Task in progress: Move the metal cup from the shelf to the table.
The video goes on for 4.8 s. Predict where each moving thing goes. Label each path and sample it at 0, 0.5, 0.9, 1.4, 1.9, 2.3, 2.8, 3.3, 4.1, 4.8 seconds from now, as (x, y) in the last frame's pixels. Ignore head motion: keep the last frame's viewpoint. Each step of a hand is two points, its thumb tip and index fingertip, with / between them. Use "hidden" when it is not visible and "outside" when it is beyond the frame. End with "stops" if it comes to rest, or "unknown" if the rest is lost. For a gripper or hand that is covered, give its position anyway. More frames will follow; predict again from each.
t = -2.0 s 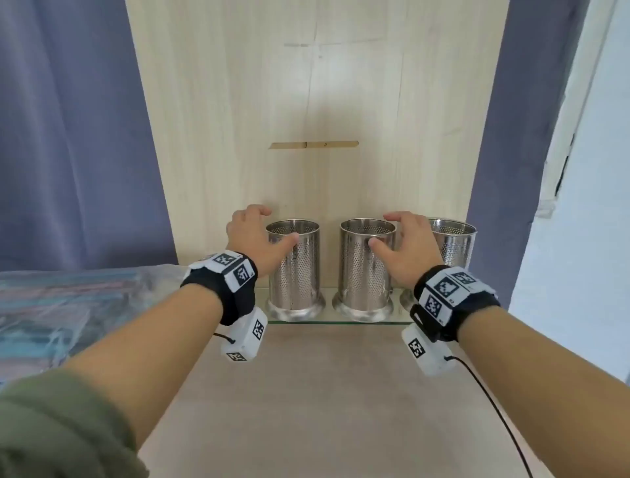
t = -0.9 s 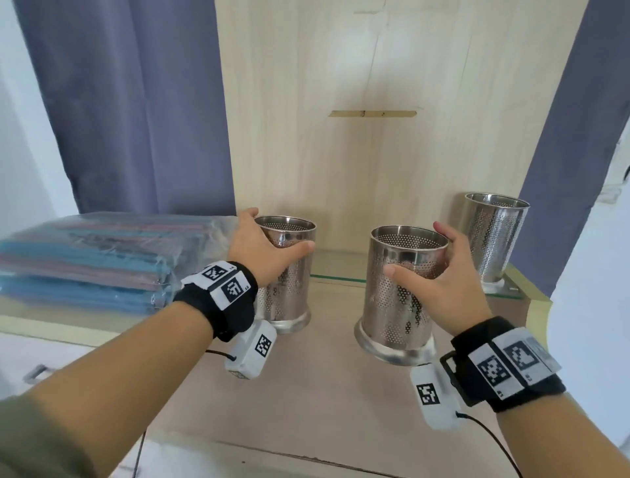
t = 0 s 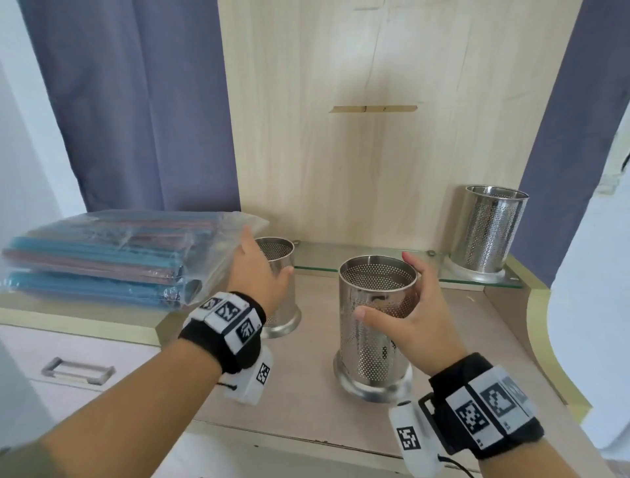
perforated metal cup: (278, 287) (269, 270) stops
perforated metal cup: (376, 327) (285, 333) (228, 330) (223, 333) (224, 337) (241, 327) stops
clear plastic bag of straws: (133, 239) (133, 239) (133, 239) (140, 243) (140, 231) (174, 162) (406, 145) (391, 311) (374, 303) (373, 304)
left hand: (289, 266)/(245, 228) (189, 234)/(182, 224) (178, 239)/(178, 224) (178, 279)/(175, 218) (180, 242)/(161, 220) (225, 136)/(197, 79) (441, 133)/(398, 88) (437, 317)/(392, 239) (402, 321)/(358, 252) (399, 318)/(356, 254)
right hand: (357, 317)/(398, 253) (265, 328)/(313, 259) (208, 330)/(259, 262) (203, 337)/(254, 268) (208, 344)/(253, 267) (218, 232)/(276, 164) (549, 71)/outside (454, 232)/(441, 209) (416, 246)/(411, 219) (468, 211)/(525, 187)

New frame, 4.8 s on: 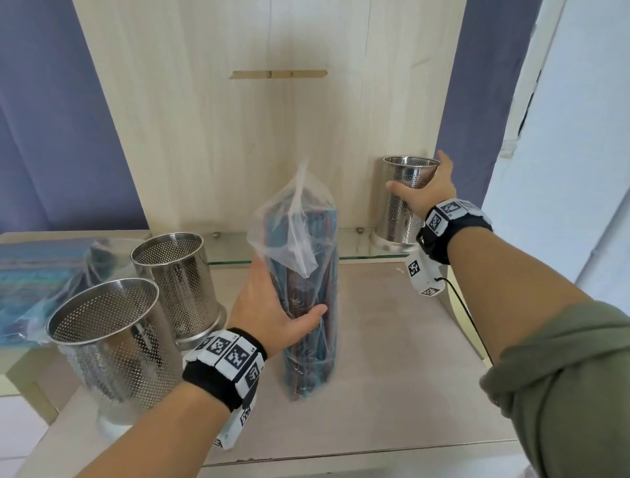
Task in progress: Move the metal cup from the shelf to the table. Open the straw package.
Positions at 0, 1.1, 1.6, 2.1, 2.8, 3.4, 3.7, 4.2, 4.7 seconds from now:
perforated metal cup: (406, 203) (403, 319) (397, 360) stops
clear plastic bag of straws: (305, 291) (303, 294) (309, 303) (306, 306) (307, 308) (311, 312) (309, 312) (316, 312) (317, 309)
left hand: (323, 306)/(272, 243) (323, 306)/(269, 245) (320, 306)/(257, 224) (289, 198)/(284, 204) (320, 194)/(303, 215) (306, 215)/(316, 241) (308, 204)/(311, 239) (313, 221)/(325, 223) (324, 228)/(340, 210)
right hand: (388, 184)/(439, 155) (385, 309)/(425, 252) (343, 218)/(332, 222) (319, 194)/(314, 215) (311, 203)/(302, 197) (310, 207)/(310, 216) (309, 217)/(311, 237) (313, 225)/(327, 240) (330, 203)/(336, 208)

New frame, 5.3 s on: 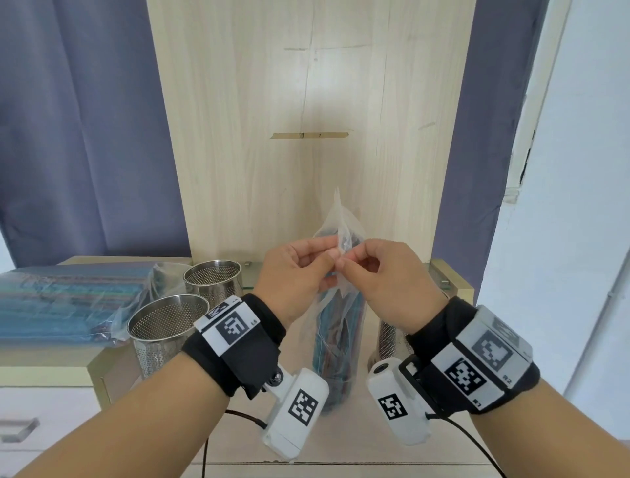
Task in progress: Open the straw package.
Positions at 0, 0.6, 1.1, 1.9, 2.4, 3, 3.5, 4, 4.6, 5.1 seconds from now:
left hand: (335, 252)/(343, 240) (346, 258)/(358, 237) (337, 254)/(352, 236) (333, 263)/(342, 268) (337, 257)/(347, 262) (337, 252)/(347, 252) (338, 249)/(348, 256) (321, 251)/(336, 256) (332, 222)/(334, 225) (333, 289)/(336, 219)
right hand: (336, 258)/(341, 270) (347, 240)/(360, 258) (344, 236)/(343, 251) (334, 263)/(343, 261) (340, 254)/(345, 260) (343, 249)/(346, 253) (347, 250)/(349, 265) (354, 248)/(356, 257) (370, 249)/(348, 257) (366, 278)/(365, 221)

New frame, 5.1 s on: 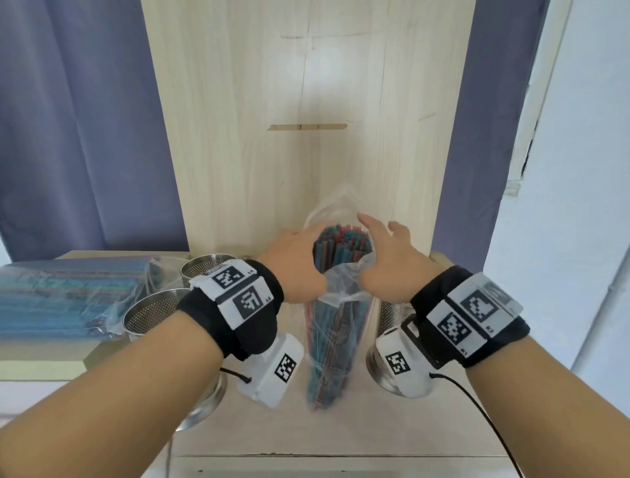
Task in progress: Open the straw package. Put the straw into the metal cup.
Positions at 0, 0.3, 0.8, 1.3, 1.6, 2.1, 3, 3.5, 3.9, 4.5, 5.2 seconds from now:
clear plastic bag of straws: (337, 313) (334, 314) (324, 325) (309, 330) (318, 308) (318, 301) (313, 301) (304, 301) (315, 309) stops
left hand: (330, 283)/(334, 212) (331, 289)/(293, 204) (331, 335)/(291, 246) (327, 348)/(310, 273) (336, 332)/(310, 251) (338, 333)/(304, 279) (332, 330)/(292, 276) (327, 324)/(298, 275) (333, 336)/(299, 283) (347, 341)/(287, 252) (340, 337)/(301, 267)
right hand: (363, 272)/(363, 214) (352, 271)/(375, 207) (348, 327)/(358, 237) (327, 332)/(326, 271) (329, 302)/(348, 227) (296, 273)/(353, 220) (299, 278)/(376, 228) (286, 282)/(333, 223) (292, 281)/(337, 243) (314, 261)/(372, 226) (334, 271)/(334, 264)

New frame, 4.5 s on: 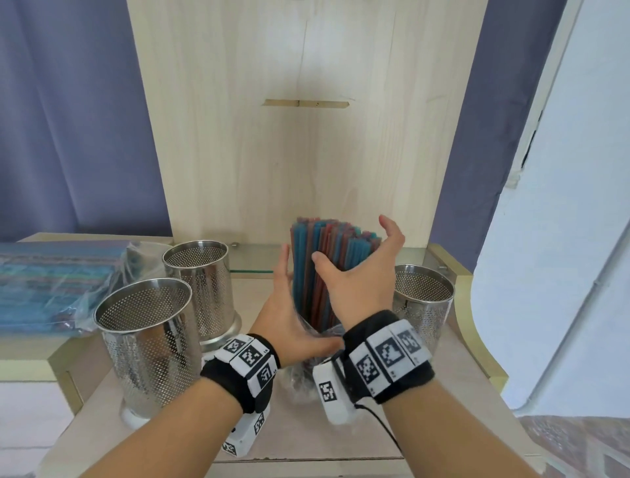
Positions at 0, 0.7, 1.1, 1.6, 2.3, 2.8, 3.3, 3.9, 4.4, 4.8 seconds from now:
perforated metal cup: (422, 309) (422, 309) (422, 309) (422, 309) (422, 309) (422, 309) (422, 309) (422, 309) (422, 309) (413, 329)
clear plastic bag of straws: (323, 304) (318, 306) (309, 303) (311, 301) (312, 300) (312, 297) (318, 297) stops
bunch of mostly blue straws: hidden (354, 279) (351, 268) (356, 228) (428, 186) (383, 323) (417, 282) (428, 240) (411, 269) (413, 268)
left hand: (348, 337)/(284, 240) (341, 333)/(297, 257) (332, 318)/(280, 251) (330, 316)/(280, 252) (321, 312)/(296, 269) (326, 311)/(278, 251) (331, 311)/(288, 250) (330, 311)/(288, 251) (330, 311)/(286, 250) (331, 312)/(283, 247)
right hand: (315, 250)/(379, 214) (335, 262)/(336, 254) (339, 231)/(342, 232) (344, 185)/(345, 186) (420, 126)/(433, 118) (361, 288)/(368, 282) (388, 253)/(394, 249) (401, 231)/(407, 226) (396, 242)/(394, 259) (405, 320)/(420, 263)

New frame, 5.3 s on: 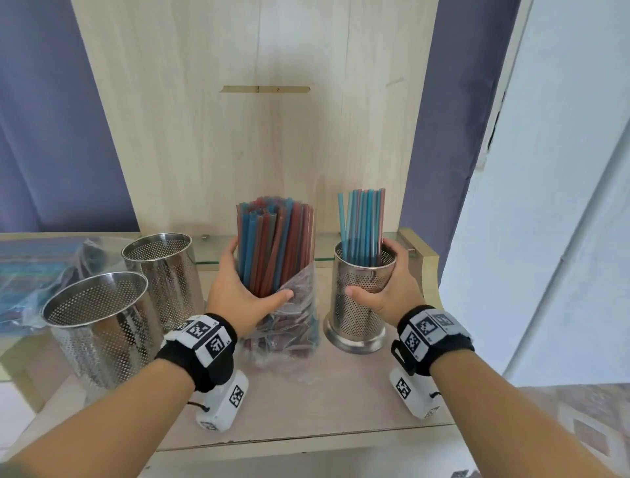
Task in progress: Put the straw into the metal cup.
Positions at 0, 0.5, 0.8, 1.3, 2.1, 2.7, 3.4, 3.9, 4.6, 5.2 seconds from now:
clear plastic bag of straws: (278, 279) (279, 271) (278, 265) (284, 263) (283, 263) (287, 262) (286, 264) (292, 268) stops
bunch of red and blue straws: hidden hidden hidden hidden hidden hidden (246, 240) (247, 234) (212, 157) (263, 287)
left hand: (290, 292)/(242, 237) (294, 273)/(274, 253) (284, 271)/(268, 255) (298, 234)/(225, 202) (286, 249)/(271, 245) (272, 216)/(257, 223) (258, 217)/(246, 215) (259, 207)/(255, 216) (197, 90)/(205, 105) (279, 229)/(278, 235)

